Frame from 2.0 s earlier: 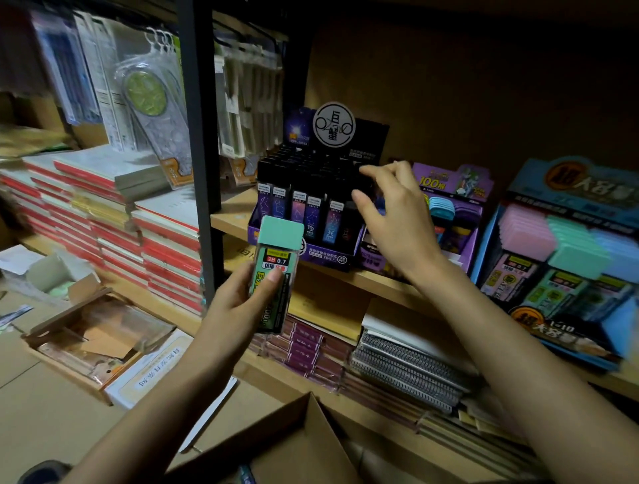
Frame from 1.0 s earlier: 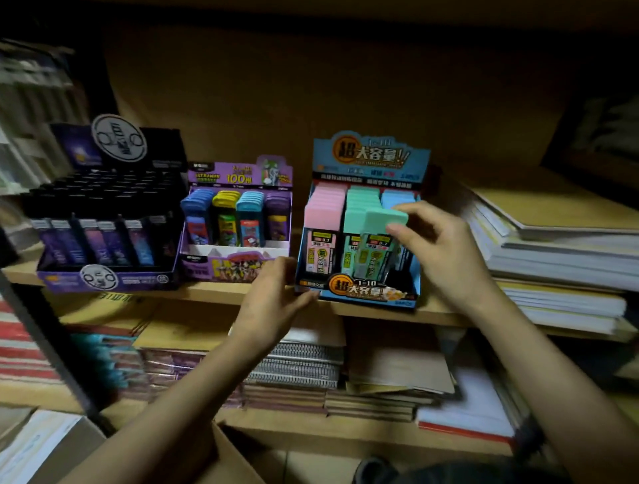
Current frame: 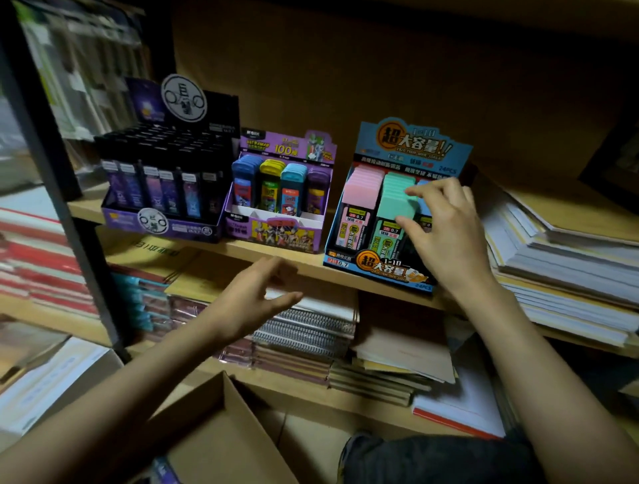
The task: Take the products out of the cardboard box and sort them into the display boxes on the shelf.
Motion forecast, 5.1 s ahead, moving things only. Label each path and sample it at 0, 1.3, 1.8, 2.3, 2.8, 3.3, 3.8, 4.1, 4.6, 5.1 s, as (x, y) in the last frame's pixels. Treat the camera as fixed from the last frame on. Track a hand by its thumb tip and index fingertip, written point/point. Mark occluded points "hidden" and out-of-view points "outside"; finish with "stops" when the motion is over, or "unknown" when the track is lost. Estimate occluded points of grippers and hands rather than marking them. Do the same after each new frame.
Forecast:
purple cartoon pencil lead case: hidden outside outside (191, 419) (177, 352) (180, 283) (212, 237) (256, 207) (313, 166) (312, 175)
pink-capped pencil lead case: hidden hidden outside (170, 462) (139, 397) (144, 319) (182, 270) (184, 265) stops
slim dark blue lead tube: hidden hidden hidden hidden (157, 344) (154, 278) (195, 245) (204, 241) stops
slim purple lead tube: hidden outside outside (156, 443) (138, 348) hidden hidden hidden hidden hidden
left hand: (302, 292)/(300, 269) outside outside (167, 447)/(166, 450) (150, 381)/(152, 379) (161, 306)/(171, 293) (203, 260)/(205, 253) (200, 256)/(207, 249) (200, 256)/(206, 246) (199, 253)/(205, 242)
right hand: (400, 215)/(410, 192) outside outside (175, 440)/(176, 425) (158, 368)/(147, 362) (164, 299)/(185, 274) (215, 227)/(203, 239) (263, 204)/(264, 183) (322, 149)/(325, 133) (320, 160)/(322, 148)

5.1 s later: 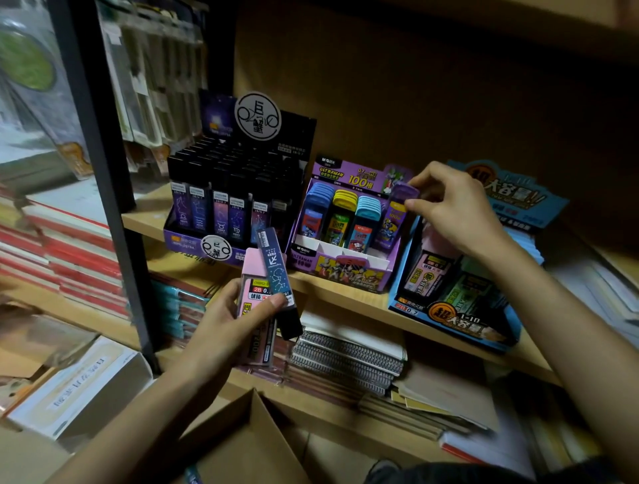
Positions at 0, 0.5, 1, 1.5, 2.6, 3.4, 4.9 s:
purple cartoon pencil lead case: (394, 218) (386, 237) (385, 243) stops
pink-capped pencil lead case: (257, 307) (254, 307) (234, 305) (166, 288) (153, 293) (201, 301) (433, 274)
slim dark blue lead tube: (280, 282) (278, 282) (261, 280) (221, 282) (280, 212) (275, 218) (275, 218)
left hand: (281, 302)/(277, 282) (279, 302)/(275, 283) (257, 302)/(256, 277) (178, 267)/(189, 253) (150, 267)/(170, 257) (203, 287)/(217, 274) (280, 307)/(294, 305)
right hand: (403, 200)/(408, 189) (392, 219)/(398, 202) (257, 275)/(260, 278) (240, 314)/(215, 272) (282, 182)/(282, 163) (236, 234)/(243, 235) (446, 266)/(458, 243)

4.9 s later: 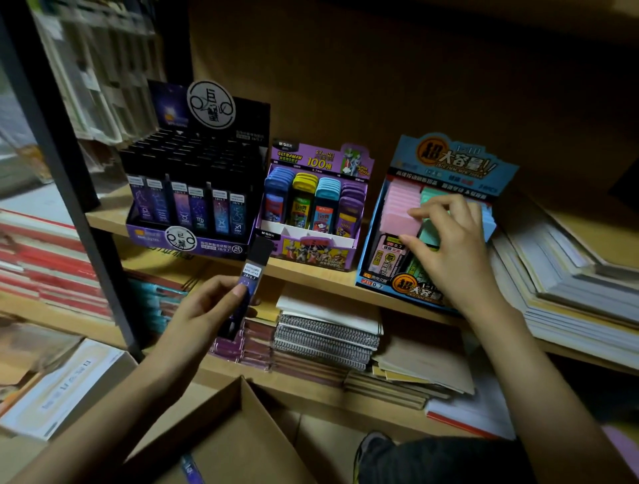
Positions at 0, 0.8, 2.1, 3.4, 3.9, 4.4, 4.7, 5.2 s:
slim purple lead tube: (246, 287) (152, 189) (153, 199) stops
slim purple and teal lead tube: (191, 470) (191, 470) (191, 470) (191, 470) (191, 470) (185, 482) outside outside
left hand: (240, 288)/(257, 286) (137, 238)/(119, 210) (130, 456)/(129, 447) outside outside outside outside outside
right hand: (403, 239)/(414, 216) (165, 151)/(163, 148) (193, 409)/(192, 399) outside outside outside/(206, 467) outside outside

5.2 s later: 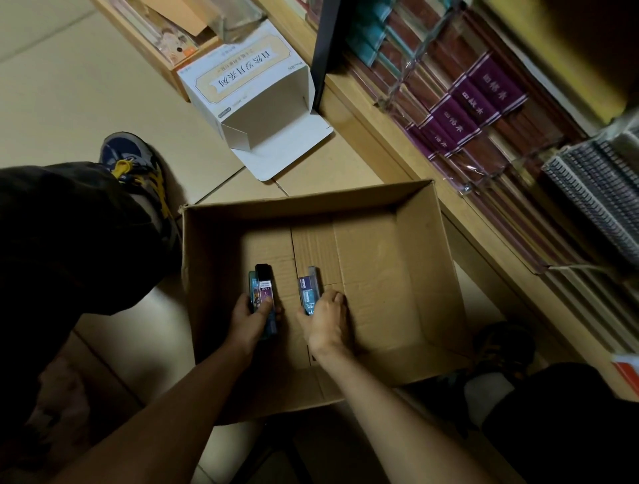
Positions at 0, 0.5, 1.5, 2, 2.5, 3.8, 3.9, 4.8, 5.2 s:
slim purple and teal lead tube: (315, 286) (337, 271) outside hidden hidden hidden hidden hidden hidden
slim teal lead tube: (310, 302) (336, 314) outside hidden hidden hidden hidden hidden hidden
slim dark blue lead tube: (305, 294) (332, 292) hidden hidden hidden hidden hidden hidden hidden
slim pink and blue lead tube: (267, 295) (310, 277) outside hidden hidden hidden hidden hidden hidden
blue cartoon pencil lead case: (257, 299) (309, 300) hidden hidden hidden hidden hidden hidden hidden
left hand: (269, 298)/(265, 290) (331, 272)/(328, 273) outside unknown
right hand: (298, 304)/(325, 293) (320, 292)/(331, 282) outside unknown

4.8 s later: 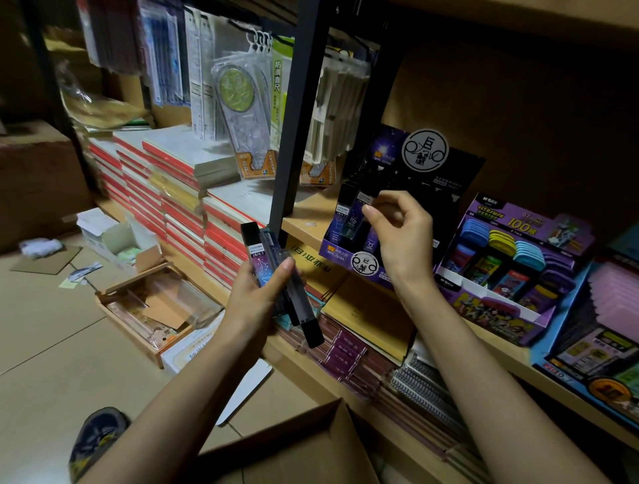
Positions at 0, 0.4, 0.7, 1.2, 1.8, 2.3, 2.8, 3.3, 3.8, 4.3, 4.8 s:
slim teal lead tube: (302, 303) (301, 304) (303, 304) (316, 299) (384, 246) (376, 233) stops
slim dark blue lead tube: (279, 266) (277, 264) (279, 265) (292, 266) (300, 277) (306, 282) (306, 282) (314, 281) (329, 304) (342, 324) (415, 235)
slim pink and blue lead tube: (260, 262) (260, 262) (262, 262) (275, 261) (274, 262) (282, 263) (284, 262) (289, 260) (306, 274) (332, 284) (331, 277)
left hand: (293, 265)/(287, 255) (292, 264)/(286, 254) (294, 264)/(285, 253) (307, 258)/(308, 259) (302, 254)/(307, 260) (309, 260)/(308, 257) (312, 262)/(310, 254) (310, 255)/(316, 252) (322, 268)/(342, 273) (347, 283)/(360, 285) (343, 279)/(341, 272)
right hand: (366, 204)/(370, 195) (368, 215)/(369, 208) (363, 222)/(365, 218) (327, 315)/(311, 261) (398, 244)/(392, 262) (380, 216)/(378, 223) (380, 224)/(383, 239) (374, 238)/(378, 246) (342, 326)/(335, 289) (353, 336)/(332, 322) (416, 217)/(432, 219)

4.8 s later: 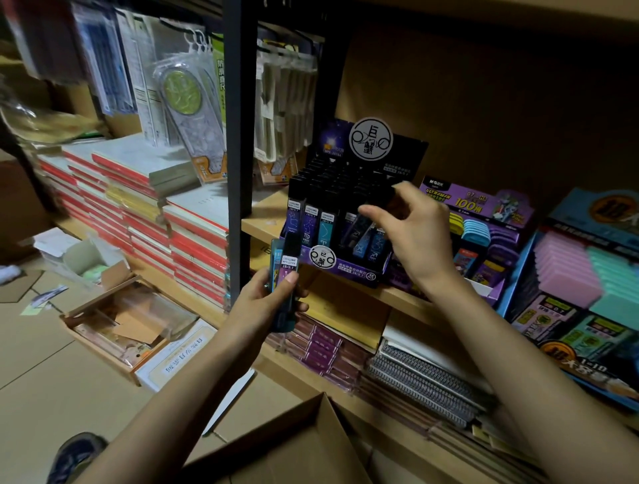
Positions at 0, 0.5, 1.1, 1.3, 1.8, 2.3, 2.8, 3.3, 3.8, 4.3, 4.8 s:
slim dark blue lead tube: (361, 224) (344, 235) stops
slim pink and blue lead tube: (287, 273) (296, 271) (314, 275) (329, 272) (377, 232) (364, 234) stops
blue cartoon pencil lead case: (279, 282) (282, 281) (299, 284) (304, 285) (287, 285) (285, 285) (286, 285) (347, 314) (403, 305) (524, 243) (474, 259)
left hand: (294, 274)/(297, 267) (301, 279)/(296, 263) (321, 288)/(319, 269) (324, 291)/(318, 269) (291, 271)/(297, 265) (287, 271)/(294, 265) (288, 271)/(296, 267) (357, 321)/(360, 321) (396, 282)/(399, 278) (416, 282)/(411, 260) (412, 298)/(418, 263)
right hand: (360, 206)/(378, 206) (336, 216)/(357, 220) (320, 272)/(323, 265) (335, 267)/(336, 265) (389, 219)/(397, 208) (374, 216)/(377, 205) (369, 226)/(372, 223) (364, 292)/(360, 275) (407, 337)/(409, 301) (544, 236)/(566, 225) (489, 249)/(497, 230)

